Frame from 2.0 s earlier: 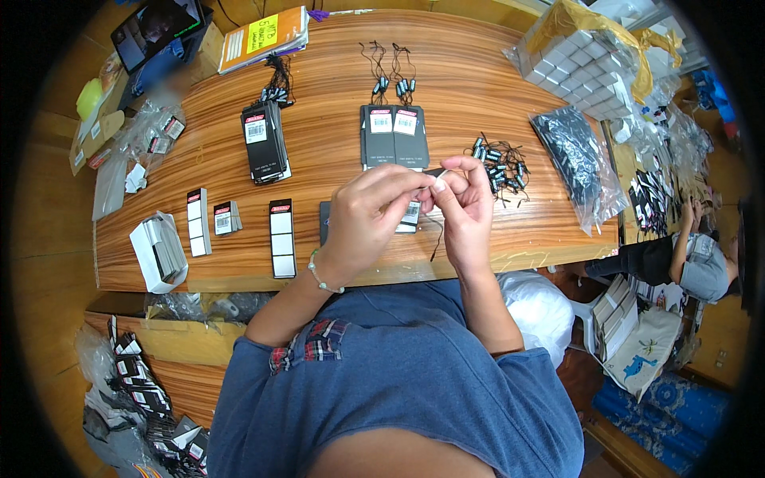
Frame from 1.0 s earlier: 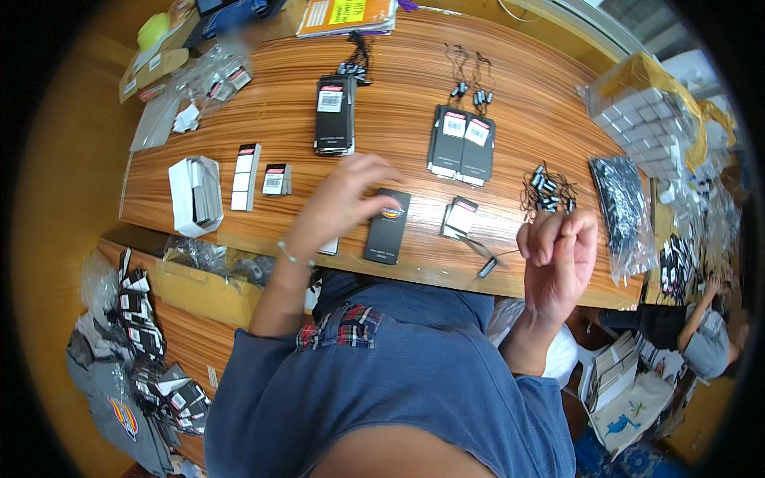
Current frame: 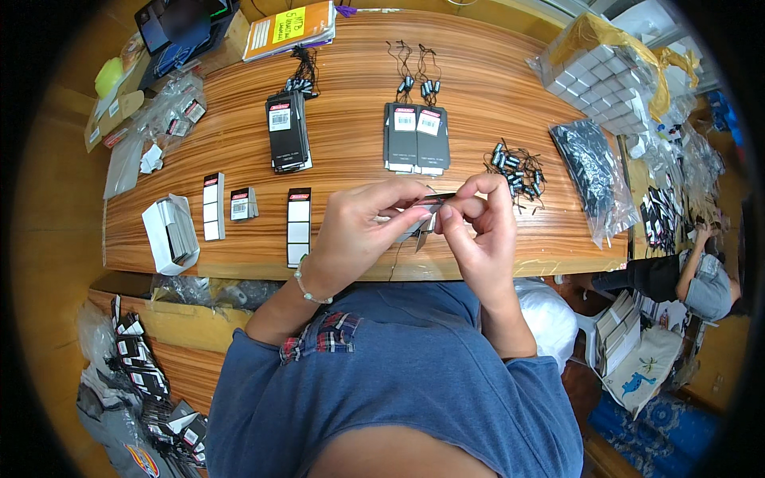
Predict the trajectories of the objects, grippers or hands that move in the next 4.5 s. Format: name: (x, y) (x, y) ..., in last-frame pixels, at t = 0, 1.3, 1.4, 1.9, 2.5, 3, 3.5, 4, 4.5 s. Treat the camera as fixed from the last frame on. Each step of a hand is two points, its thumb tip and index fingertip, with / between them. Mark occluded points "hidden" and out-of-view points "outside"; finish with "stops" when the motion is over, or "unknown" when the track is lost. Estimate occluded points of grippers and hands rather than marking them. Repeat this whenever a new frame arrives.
black hang tag with barcode label and cord: (423, 234) (472, 242) (487, 227) (501, 220) (515, 211) (487, 168) (487, 207) (481, 206) (490, 208)
long white label strip: (412, 208) (492, 225) (493, 207) (497, 136) (497, 205) hidden hidden hidden hidden
left hand: (424, 214)/(425, 194) (497, 220)/(513, 205) (511, 212)/(525, 200) (519, 209)/(530, 207) (518, 219)/(512, 197) (508, 181)/(513, 170) (495, 152)/(492, 154) (500, 173)/(493, 153) (498, 178)/(500, 169)
right hand: (445, 210)/(460, 193) (522, 208)/(532, 185) (534, 200)/(549, 183) (569, 187)/(562, 184) (606, 186)/(600, 183) (546, 195)/(550, 183) (548, 196)/(562, 185) (524, 194)/(538, 182) (526, 195)/(541, 182)

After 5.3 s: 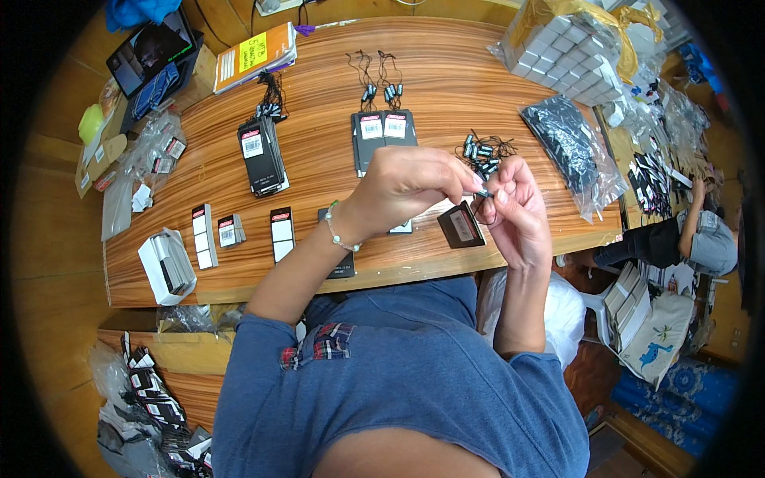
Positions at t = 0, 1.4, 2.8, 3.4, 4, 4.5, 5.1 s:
black hang tag with barcode label and cord: (461, 226) (495, 243) (358, 146) (364, 144) stops
black Dickies hang tag: (339, 257) (339, 257) (339, 257) (339, 257) (339, 257) (339, 257) (362, 243)
small barcode tag: hidden hidden (402, 205) (402, 205) (402, 205) (401, 205) (377, 230)
left hand: (454, 192)/(454, 196) (472, 215)/(477, 178) (367, 124)/(369, 105) (369, 133)/(352, 105) (332, 211)/(325, 187) (335, 242)/(327, 205) (359, 232)/(353, 204)
right hand: (500, 191)/(507, 177) (525, 165)/(518, 155) (425, 13)/(410, 22) (358, 36)/(368, 54) (375, 38)/(381, 36) (410, 217)/(418, 192) (383, 226)/(386, 205)

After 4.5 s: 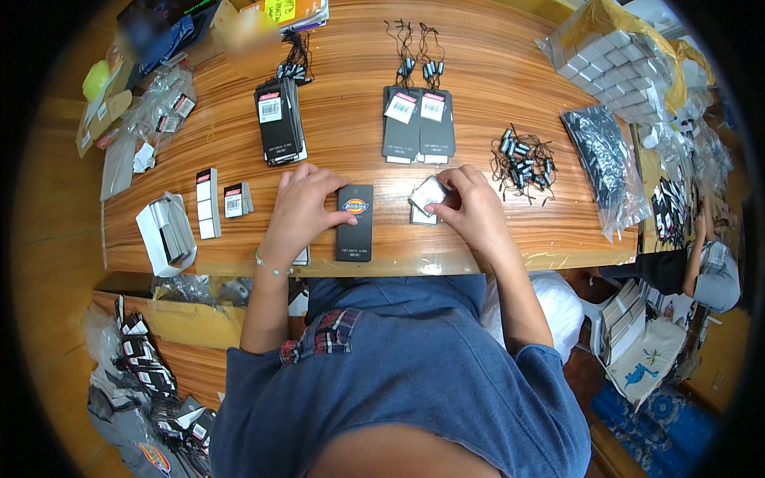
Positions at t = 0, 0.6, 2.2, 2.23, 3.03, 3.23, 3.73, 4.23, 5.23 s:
black Dickies hang tag: (354, 222) (386, 232) (477, 226) (478, 226) (468, 195) (474, 179) (475, 186) (485, 180) (501, 198)
small barcode tag: (428, 194) (403, 220) (479, 221) (479, 222) (470, 189) (474, 175) (479, 181) hidden hidden
black cord with plastic seal: hidden hidden (489, 204) (487, 203) (487, 166) (519, 221) (492, 166) (486, 184) (473, 221)
left hand: (352, 224)/(348, 183) (381, 219)/(379, 187) (466, 219)/(472, 209) (465, 219)/(472, 209) (460, 188)/(464, 169) (464, 178)/(466, 158) (471, 179)/(469, 166) (475, 186)/(476, 182) (478, 204)/(490, 197)
right hand: (435, 207)/(447, 182) (409, 215)/(414, 193) (497, 213)/(496, 198) (494, 214)/(493, 199) (553, 194)/(552, 187) (520, 192)/(519, 189) (491, 182)/(494, 188) (493, 180)/(494, 188) (527, 177)/(523, 176)

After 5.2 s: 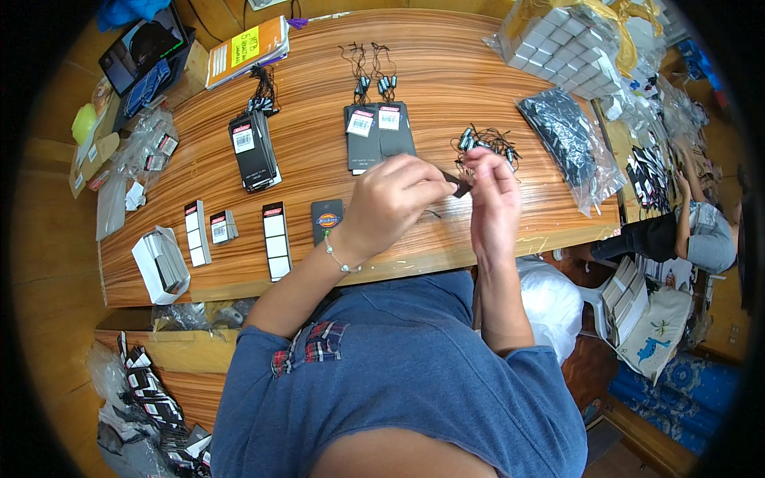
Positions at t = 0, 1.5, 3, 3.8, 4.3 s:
black Dickies hang tag: (454, 185) (470, 211) (463, 227) (451, 215) (448, 216)
black cord with plastic seal: (435, 214) (484, 192) hidden hidden hidden
long white label strip: (276, 241) (276, 241) (436, 192) (430, 188) (401, 145)
left hand: (436, 196)/(445, 188) (273, 236)/(262, 204) (433, 194)/(444, 174) (434, 189)/(445, 172) (436, 190)/(449, 184)
right hand: (479, 163)/(476, 163) (528, 176)/(524, 170) (459, 191)/(469, 185) (456, 179)/(470, 174) (468, 169)/(461, 167)

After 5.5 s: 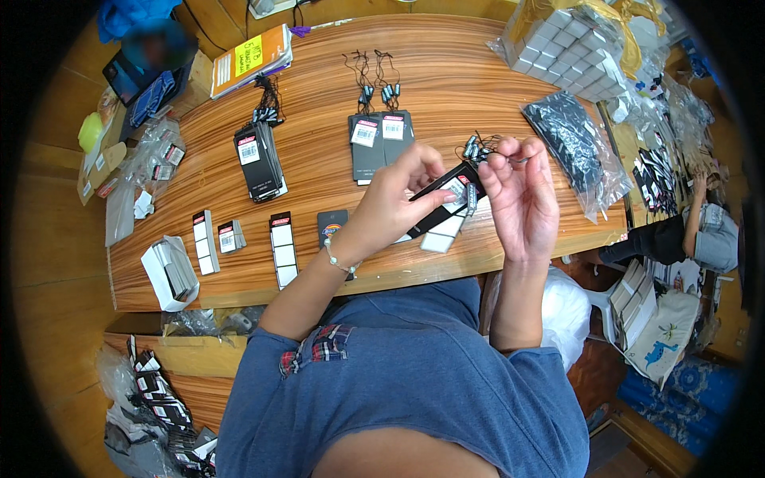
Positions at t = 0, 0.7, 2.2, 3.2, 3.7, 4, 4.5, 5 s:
black Dickies hang tag: (441, 202) (452, 200) (435, 235) (453, 183) (451, 206) (452, 206) (470, 228) (474, 221)
small barcode tag: (458, 192) hidden hidden (463, 197) (459, 222) (460, 222) hidden hidden
black cord with plastic seal: (471, 200) (442, 178) (463, 221) hidden hidden hidden (487, 230) (509, 169)
left hand: (449, 197)/(442, 182) (443, 187)/(433, 172) (458, 225)/(460, 210) (476, 225)/(479, 222) (457, 266)/(456, 264) (459, 266)/(458, 266) (484, 229)/(485, 219) (480, 243)/(474, 175)
right hand: (540, 157)/(532, 154) (491, 176)/(488, 164) (469, 220)/(474, 208) (546, 212)/(537, 207) (527, 218)/(521, 212) (526, 219)/(519, 213) (490, 234)/(486, 217) (511, 168)/(495, 164)

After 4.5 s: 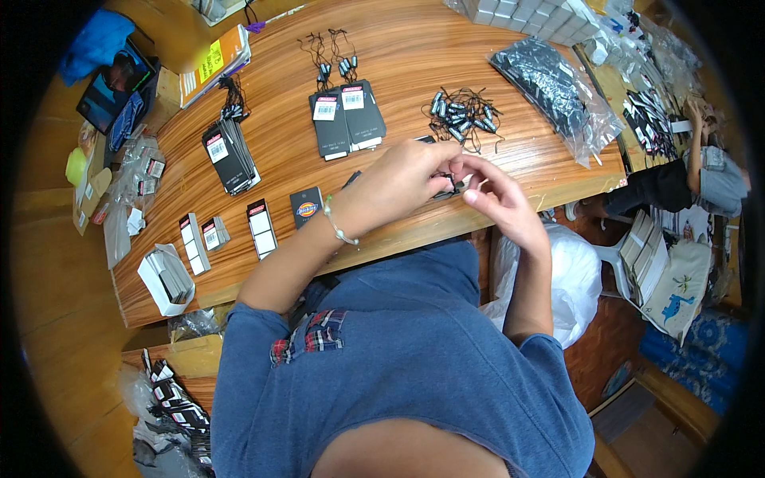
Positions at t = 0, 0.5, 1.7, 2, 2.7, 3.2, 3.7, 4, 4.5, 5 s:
black Dickies hang tag: (445, 185) (441, 174) (368, 108) stops
black cord with plastic seal: (459, 183) (463, 110) (363, 45) (356, 60) (362, 66) (344, 66) stops
black Dickies hang tag: (307, 209) (307, 209) (307, 209) (307, 209) (307, 209) (307, 209) (309, 224) (348, 220) (367, 208) (413, 198)
small barcode tag: (360, 190) (360, 190) (360, 190) (360, 190) (360, 190) (360, 190) (374, 184) (350, 209) (367, 198) (414, 192)
black cord with plastic seal: hidden hidden hidden hidden hidden hidden hidden hidden (460, 133) (501, 114)
left hand: (457, 184)/(458, 173) (450, 197)/(427, 124) (359, 91)/(350, 82) (351, 97)/(336, 81) (288, 216)/(279, 198) (315, 234)/(298, 191) (308, 219)/(300, 189) (338, 215)/(329, 185) (356, 205)/(346, 178) (399, 192)/(401, 177)
right hand: (465, 188)/(460, 171) (468, 111)/(450, 109) (361, 7)/(353, 17) (344, 22)/(340, 32) (343, 22)/(346, 27) (365, 186)/(354, 165) (378, 184)/(374, 171) (357, 199)/(360, 182) (463, 137)/(471, 134) (508, 111)/(505, 103)

